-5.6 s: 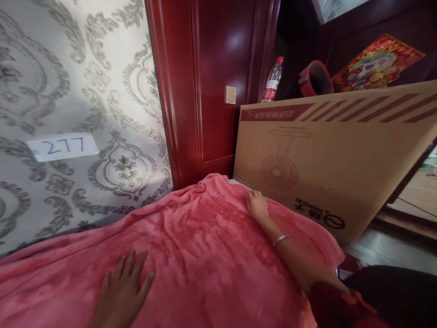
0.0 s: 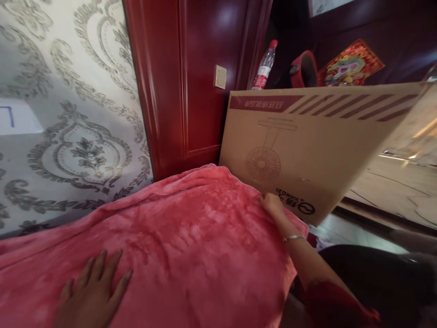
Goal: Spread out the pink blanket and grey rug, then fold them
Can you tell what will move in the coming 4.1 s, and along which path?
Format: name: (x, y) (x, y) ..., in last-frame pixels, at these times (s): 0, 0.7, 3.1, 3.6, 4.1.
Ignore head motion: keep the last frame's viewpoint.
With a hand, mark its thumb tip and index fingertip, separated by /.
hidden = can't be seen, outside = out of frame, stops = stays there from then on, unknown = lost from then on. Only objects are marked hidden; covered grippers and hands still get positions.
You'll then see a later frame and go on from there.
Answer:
pink fleece blanket: (154, 255) (149, 254) (145, 263) (120, 287) (89, 311)
left hand: (124, 275)/(117, 254) (123, 267)/(117, 251) (123, 271)/(116, 253) (121, 278)/(123, 264) outside
right hand: (260, 196)/(262, 197) (270, 214)/(266, 214) (243, 206)/(242, 196) (289, 223)/(302, 215) (314, 219)/(308, 211)

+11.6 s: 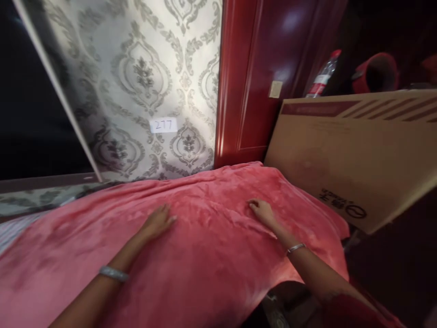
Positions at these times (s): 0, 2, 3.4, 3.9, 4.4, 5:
pink fleece blanket: (184, 237) (206, 234) (185, 227) (186, 228) (190, 235) (195, 247)
left hand: (173, 217)/(170, 207) (202, 225)/(198, 210) (47, 230)/(40, 224) (49, 223)/(51, 223) (20, 254)/(8, 246) outside
right hand: (252, 204)/(247, 203) (228, 202)/(224, 191) (221, 226)/(215, 208) unknown

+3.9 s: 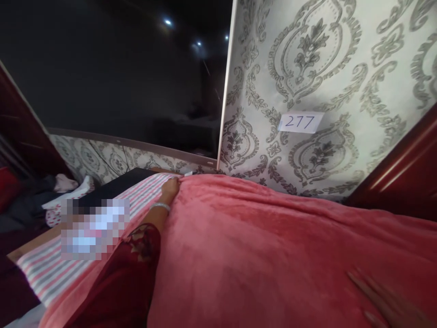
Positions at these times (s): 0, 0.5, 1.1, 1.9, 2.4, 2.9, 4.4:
pink fleece blanket: (280, 255) (288, 273) (299, 301) (291, 301) (293, 301) (298, 306) (311, 294)
left hand: (178, 180)/(178, 180) (165, 196)/(162, 186) (153, 205)/(156, 194) (151, 200)/(149, 200) (140, 193)/(143, 194) (200, 217)/(205, 212) (234, 221)/(229, 224)

